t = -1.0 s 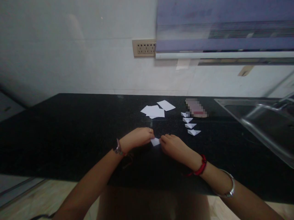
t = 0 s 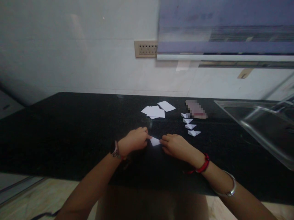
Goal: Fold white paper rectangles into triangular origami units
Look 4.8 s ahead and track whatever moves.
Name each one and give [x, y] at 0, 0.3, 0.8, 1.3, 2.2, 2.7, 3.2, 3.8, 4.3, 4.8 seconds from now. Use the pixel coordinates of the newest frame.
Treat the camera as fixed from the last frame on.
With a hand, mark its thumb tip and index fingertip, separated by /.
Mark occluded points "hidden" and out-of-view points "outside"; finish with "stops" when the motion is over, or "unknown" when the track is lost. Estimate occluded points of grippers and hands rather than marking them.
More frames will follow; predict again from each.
folded white paper: [155, 141] [155, 141] [155, 140] [159, 133] [159, 133] [160, 134] [162, 129] [162, 128] [162, 129] [162, 131]
left hand: [146, 141]/[151, 140] [146, 140]/[148, 141] [150, 138]/[149, 137] [155, 132]/[152, 131] [159, 133]/[157, 131] [157, 134]/[157, 126] [160, 130]/[159, 128] [161, 129]/[157, 126] [159, 131]/[160, 133] [160, 134]/[160, 136]
right hand: [164, 147]/[162, 145] [165, 148]/[165, 147] [162, 141]/[160, 138] [164, 135]/[163, 136] [162, 136]/[158, 134] [165, 135]/[160, 131] [167, 129]/[163, 127] [165, 132]/[164, 130] [163, 134]/[165, 132] [163, 136]/[165, 132]

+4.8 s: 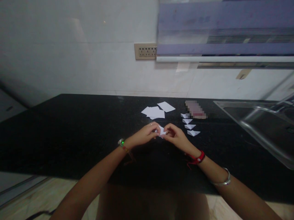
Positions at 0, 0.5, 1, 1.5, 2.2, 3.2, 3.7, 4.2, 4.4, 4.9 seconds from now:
left hand: [160, 134]/[160, 136] [160, 134]/[159, 137] [161, 134]/[161, 136] [161, 134]/[161, 137] [161, 132]/[160, 127] [161, 133]/[160, 127] [160, 136]/[161, 125] [162, 132]/[160, 133] stops
right hand: [162, 136]/[165, 132] [162, 136]/[160, 135] [162, 135]/[164, 134] [163, 136]/[164, 136] [162, 135]/[166, 127] [164, 134]/[165, 124] [168, 132]/[165, 132] [167, 134]/[162, 131] [167, 134]/[162, 133] [166, 135]/[161, 134]

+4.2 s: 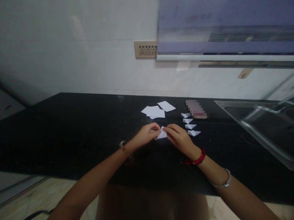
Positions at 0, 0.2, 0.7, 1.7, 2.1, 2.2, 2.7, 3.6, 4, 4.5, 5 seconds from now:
left hand: [162, 132]/[161, 133] [160, 132]/[160, 133] [159, 132]/[159, 133] [161, 130]/[163, 132] [160, 131]/[159, 132] [159, 132]/[159, 132] [156, 134]/[158, 132] [157, 137]/[157, 137] [156, 136]/[156, 137] [155, 134]/[155, 137] [154, 134]/[154, 138]
right hand: [167, 134]/[162, 131] [167, 134]/[162, 133] [166, 135]/[162, 134] [165, 131]/[166, 131] [164, 133]/[165, 131] [164, 133]/[165, 133] [164, 140]/[160, 138] [164, 138]/[160, 138] [164, 137]/[162, 138] [165, 137]/[164, 139] [166, 136]/[165, 138]

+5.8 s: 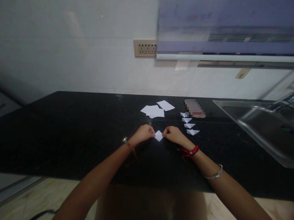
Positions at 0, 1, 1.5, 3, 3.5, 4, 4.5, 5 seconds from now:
left hand: [154, 136]/[154, 135] [155, 135]/[157, 132] [155, 141]/[159, 139] [155, 137]/[156, 137] [154, 138]/[155, 136] [154, 140]/[157, 136] [156, 131]/[156, 132] [157, 133]/[157, 135]

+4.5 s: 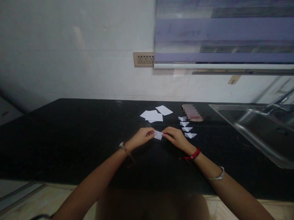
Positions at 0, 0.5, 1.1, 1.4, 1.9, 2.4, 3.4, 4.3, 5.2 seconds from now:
folded white paper: [158, 135] [159, 138] [159, 141] [159, 141] [158, 143] [158, 143] [160, 144] [159, 143] [159, 135]
left hand: [155, 135]/[155, 136] [156, 137]/[156, 139] [156, 140]/[157, 140] [155, 139]/[156, 140] [153, 141]/[154, 143] [151, 142]/[155, 144] [151, 142]/[160, 144] [154, 142]/[160, 143] [157, 138]/[159, 135]
right hand: [163, 136]/[161, 135] [161, 138]/[160, 138] [163, 139]/[162, 140] [163, 140]/[162, 142] [164, 143]/[165, 145] [164, 143]/[164, 145] [169, 145]/[164, 146] [166, 142]/[164, 144] [163, 137]/[163, 138]

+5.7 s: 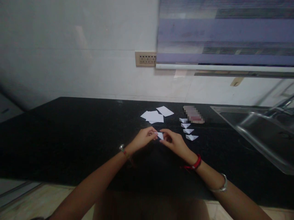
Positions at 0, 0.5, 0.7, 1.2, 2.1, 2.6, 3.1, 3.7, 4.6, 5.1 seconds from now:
right hand: [161, 140]/[159, 132] [161, 139]/[158, 135] [162, 138]/[159, 134] [164, 138]/[161, 135] [161, 139]/[161, 134] [162, 138]/[162, 132] [163, 137]/[164, 131] [163, 137]/[164, 131] [163, 136]/[162, 137] [165, 133]/[166, 135]

